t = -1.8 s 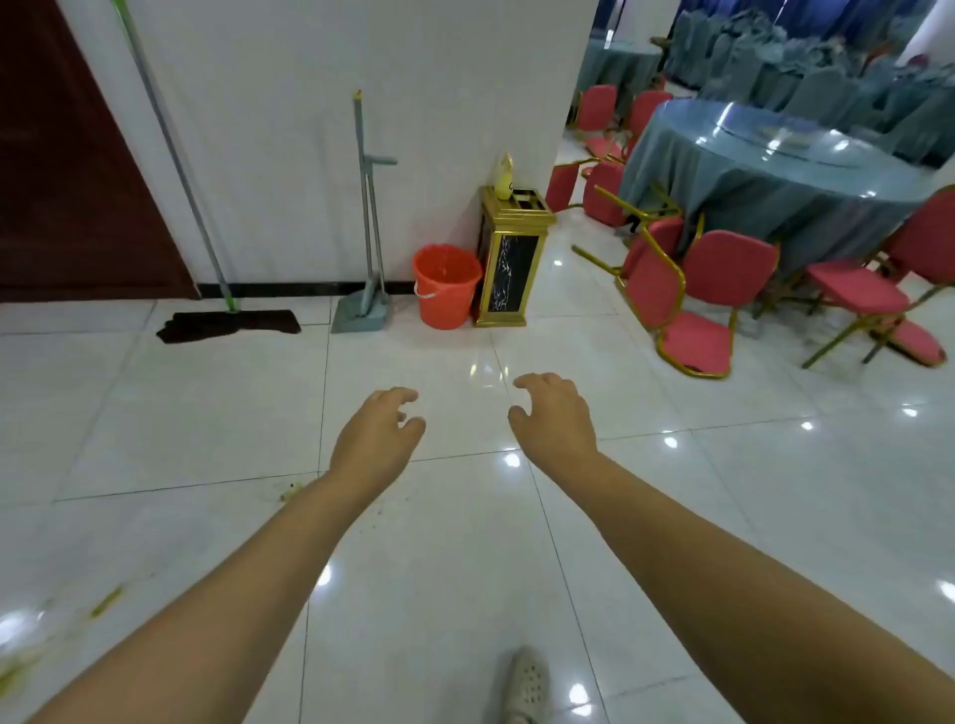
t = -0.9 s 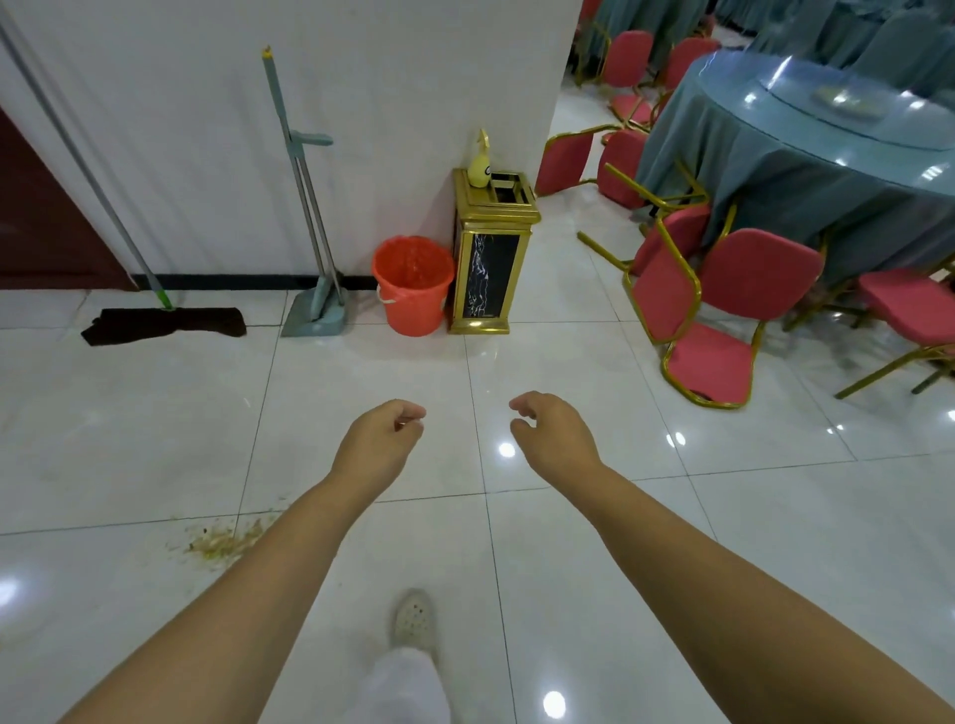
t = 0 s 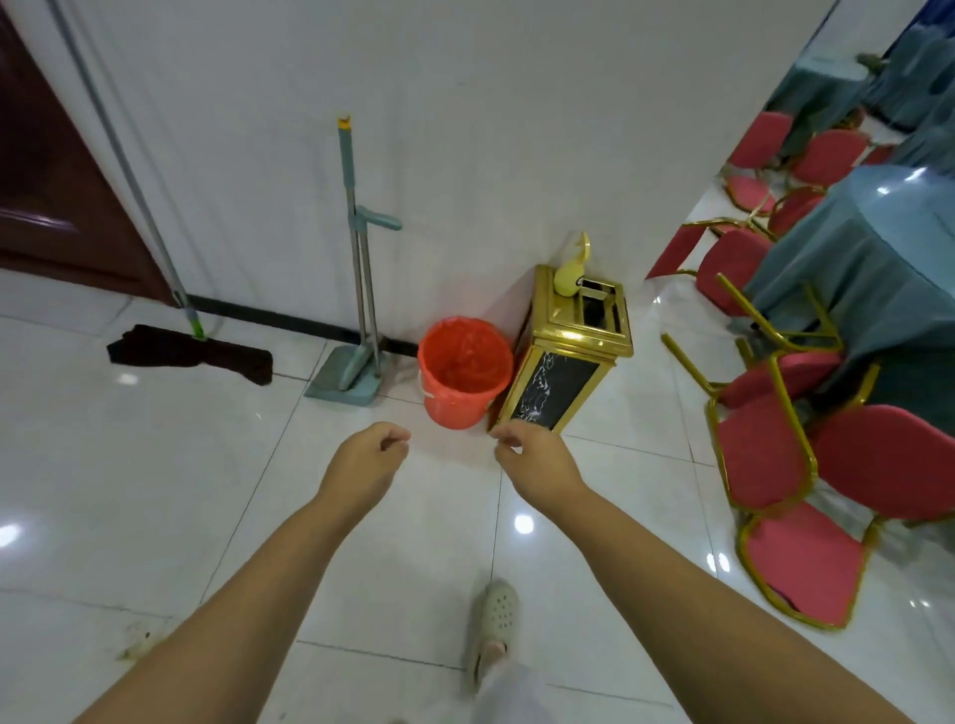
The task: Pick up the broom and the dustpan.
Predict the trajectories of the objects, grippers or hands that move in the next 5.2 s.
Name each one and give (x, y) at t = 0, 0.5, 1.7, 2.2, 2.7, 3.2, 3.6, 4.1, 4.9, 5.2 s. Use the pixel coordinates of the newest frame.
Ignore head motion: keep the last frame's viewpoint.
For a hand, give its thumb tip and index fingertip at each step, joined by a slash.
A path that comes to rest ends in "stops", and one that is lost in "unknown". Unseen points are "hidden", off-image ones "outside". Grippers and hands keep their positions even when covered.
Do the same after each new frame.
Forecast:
teal broom with yellow tip: (357, 257) (357, 257) (351, 259) (343, 269) (344, 278) (351, 292) (341, 324) (311, 361) (225, 483) (249, 519)
teal long-handled dustpan: (351, 360) (351, 360) (344, 352) (344, 364) (341, 396) (349, 412) (305, 455) (234, 505) (213, 690) outside
left hand: (400, 442)/(409, 433) (436, 310)/(440, 307) (381, 206)/(384, 203) (369, 203)/(364, 217) (366, 222)/(362, 232) (380, 239)/(381, 254) (381, 269)/(389, 279) (364, 307)/(362, 326) (348, 445)/(355, 475) (383, 549)/(397, 563)
right hand: (499, 445)/(491, 432) (510, 293)/(496, 288) (421, 182)/(413, 185) (395, 169)/(387, 172) (350, 157)/(343, 168) (343, 172)/(367, 213) (365, 220)/(372, 238) (366, 266)/(373, 273) (384, 411)/(380, 411) (386, 455)/(394, 449)

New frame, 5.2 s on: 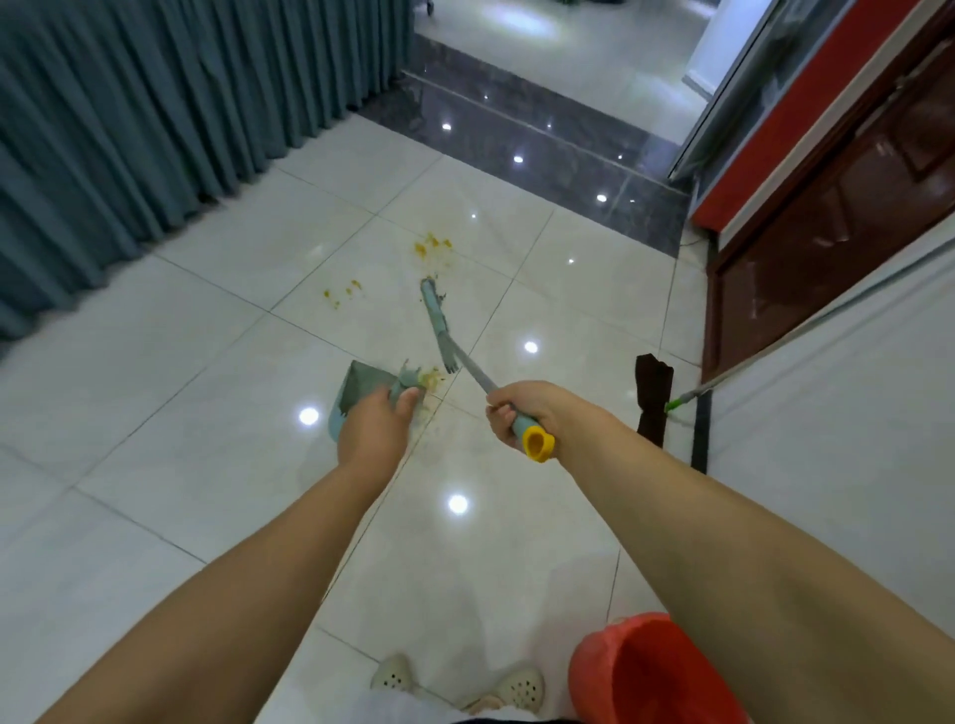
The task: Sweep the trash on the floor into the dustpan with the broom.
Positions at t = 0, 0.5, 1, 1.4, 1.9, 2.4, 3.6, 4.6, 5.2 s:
teal broom with yellow tip: (476, 372) (351, 474) (249, 579) (348, 507) (450, 388) (436, 382) (321, 359) (245, 344) (290, 250)
teal long-handled dustpan: (363, 397) (194, 475) (9, 587) (152, 546) (319, 433) (295, 416) (129, 365) (118, 311) (182, 232)
left hand: (409, 384)/(398, 406) (178, 434)/(188, 468) (25, 532)/(57, 567) (159, 515)/(181, 537) (294, 430)/(305, 451) (275, 407)/(284, 431) (114, 353)/(128, 375) (86, 296)/(104, 323) (151, 214)/(163, 238)
right hand: (488, 406)/(490, 409) (375, 481)/(374, 479) (280, 567)/(279, 570) (376, 496)/(374, 499) (469, 379)/(469, 381) (456, 377)/(452, 377) (348, 357)/(344, 356) (276, 343)/(274, 342) (316, 252)/(313, 249)

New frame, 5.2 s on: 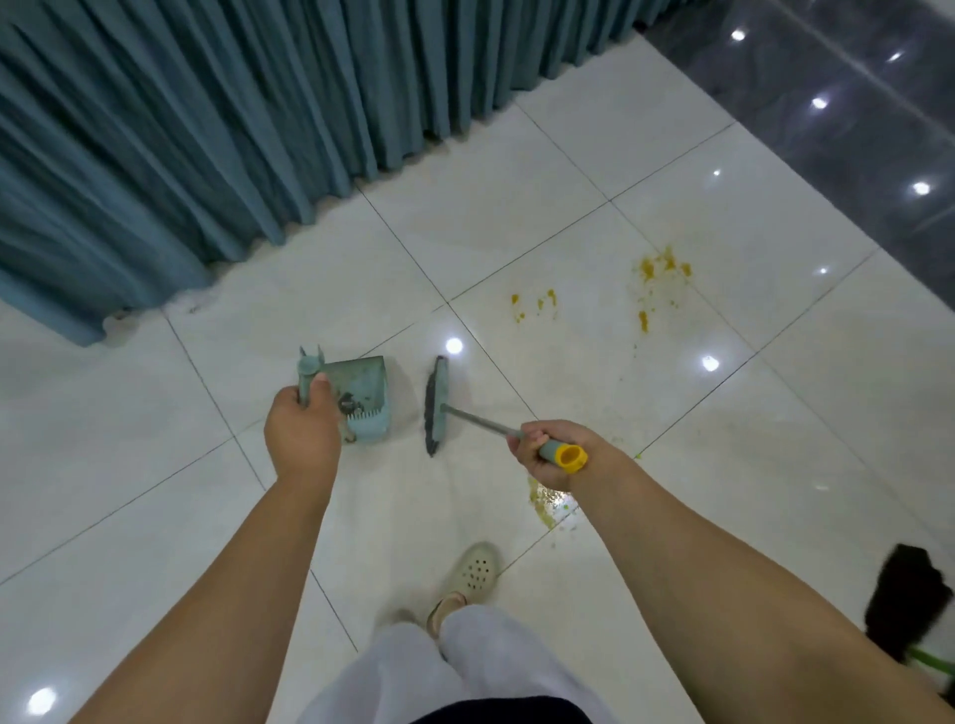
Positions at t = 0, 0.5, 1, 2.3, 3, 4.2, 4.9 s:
teal broom with yellow tip: (486, 424) (581, 449) (517, 415) (705, 455) (735, 445) (783, 330) (783, 390)
teal long-handled dustpan: (348, 400) (429, 341) (403, 291) (628, 321) (661, 329) (754, 217) (785, 256)
pile of yellow crumbs: (551, 496) (551, 496) (551, 496) (567, 492) (576, 487) stops
left hand: (314, 374)/(322, 403) (412, 305)/(408, 333) (400, 242)/(391, 274) (628, 274)/(604, 303) (672, 295)/(647, 317) (767, 190)/(743, 208) (804, 229)/(772, 246)
right hand: (521, 440)/(518, 432) (612, 476)/(603, 481) (540, 444)/(536, 445) (726, 481)/(722, 477) (764, 478)/(755, 476) (794, 358)/(791, 353) (793, 422)/(787, 415)

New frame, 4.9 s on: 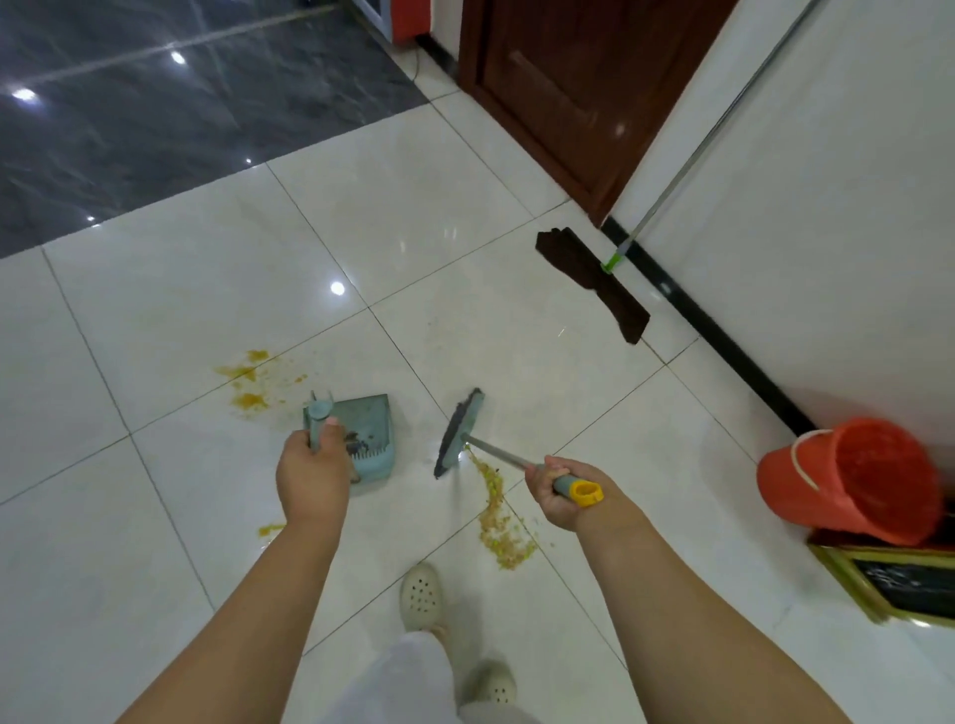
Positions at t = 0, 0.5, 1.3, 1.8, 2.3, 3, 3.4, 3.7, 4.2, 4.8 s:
teal broom with yellow tip: (504, 455) (572, 549) (633, 515) (608, 440) (622, 504) (680, 697) (711, 701) (713, 712) outside outside
teal long-handled dustpan: (354, 436) (442, 515) (494, 561) (494, 460) (516, 467) (576, 693) outside outside outside outside
pile of yellow crumbs: (501, 522) (511, 538) (515, 535) (515, 535) (515, 535) (568, 618) (607, 698) (607, 698) outside outside
left hand: (324, 416)/(333, 442) (411, 492)/(413, 514) (471, 538)/(469, 557) (470, 441)/(473, 469) (502, 458)/(499, 480) (559, 684)/(554, 697) outside outside outside outside
right hand: (543, 462)/(534, 463) (606, 557)/(596, 547) (662, 539)/(658, 545) (621, 472)/(620, 472) (652, 553)/(644, 551) outside outside outside outside outside

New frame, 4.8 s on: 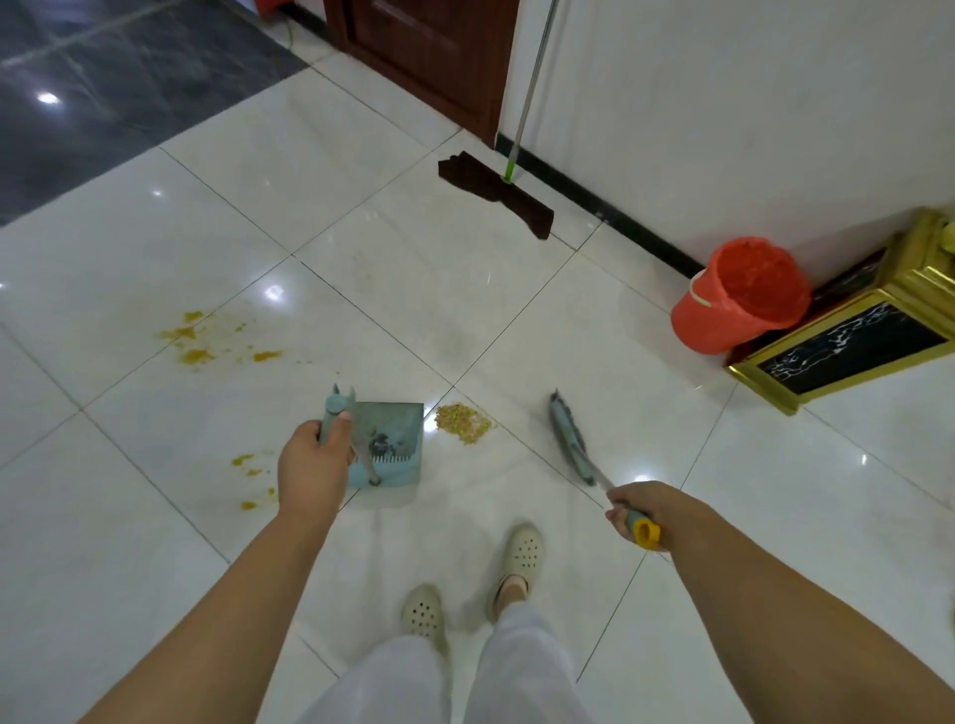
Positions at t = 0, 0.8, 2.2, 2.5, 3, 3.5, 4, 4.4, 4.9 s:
teal broom with yellow tip: (600, 478) (474, 432) (502, 260) (452, 211) (412, 134) (397, 109) (441, 160) (502, 193) (465, 141)
teal long-handled dustpan: (380, 443) (334, 443) (391, 292) (343, 234) (329, 165) (346, 124) (389, 148) (451, 191) (465, 212)
pile of yellow crumbs: (463, 422) (438, 410) (447, 415) stops
left hand: (342, 409)/(344, 446) (303, 410)/(310, 447) (340, 249)/(358, 283) (282, 195)/(311, 223) (273, 146)/(301, 166) (323, 139)/(344, 137) (372, 159)/(390, 169) (434, 201)/(443, 213) (443, 216)/(460, 225)
right hand: (609, 503)/(612, 509) (475, 452)/(474, 448) (517, 270)/(517, 272) (470, 221)/(473, 225) (427, 150)/(430, 147) (417, 124)/(420, 121) (470, 154)/(467, 168) (528, 183)/(524, 197) (484, 132)/(491, 132)

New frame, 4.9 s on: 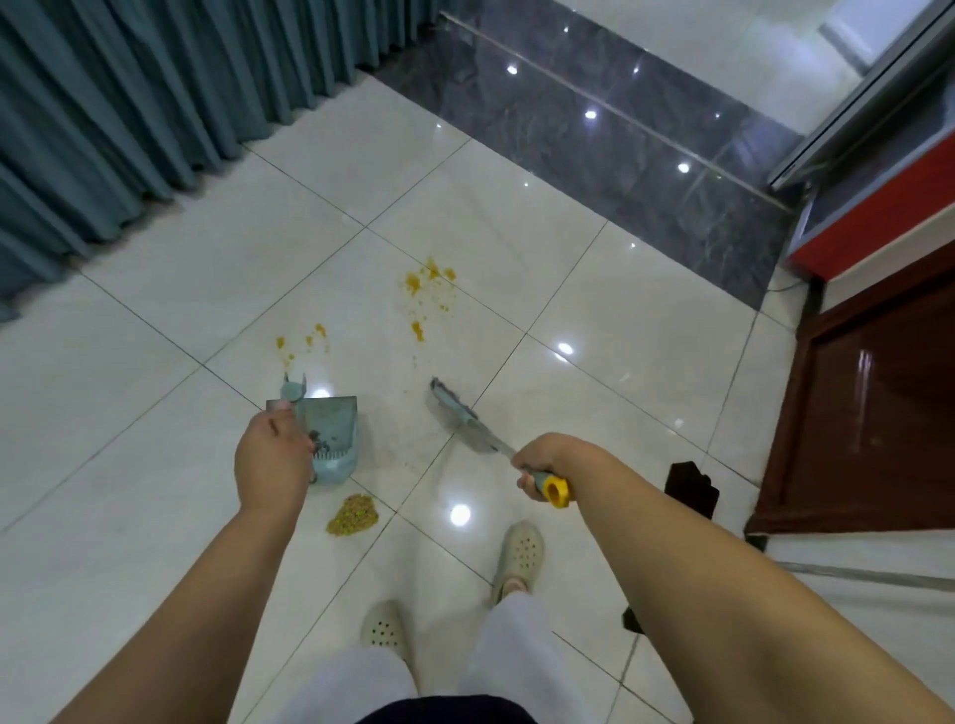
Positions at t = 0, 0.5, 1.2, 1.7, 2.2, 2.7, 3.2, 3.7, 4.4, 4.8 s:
teal broom with yellow tip: (495, 442) (616, 338) (656, 276) (588, 281) (565, 339) (571, 379) (614, 305) (620, 270) (592, 321) (550, 392)
teal long-handled dustpan: (319, 437) (470, 342) (563, 262) (531, 280) (489, 312) (483, 325) (488, 302) (525, 280) (527, 317) (467, 400)
left hand: (276, 403)/(303, 434) (432, 318)/(454, 347) (524, 260)/(540, 277) (497, 282)/(510, 300) (458, 311)/(478, 337) (448, 314)/(470, 338) (464, 291)/(486, 318) (500, 287)/(517, 307) (501, 330)/(521, 350) (436, 417)/(459, 438)
right hand: (518, 466)/(523, 477) (619, 360)/(614, 363) (654, 287)/(649, 295) (593, 296)/(585, 302) (585, 362)/(579, 367) (601, 392)/(595, 400) (626, 323)/(634, 324) (629, 282)/(628, 286) (608, 338)/(604, 343) (573, 414)/(570, 415)

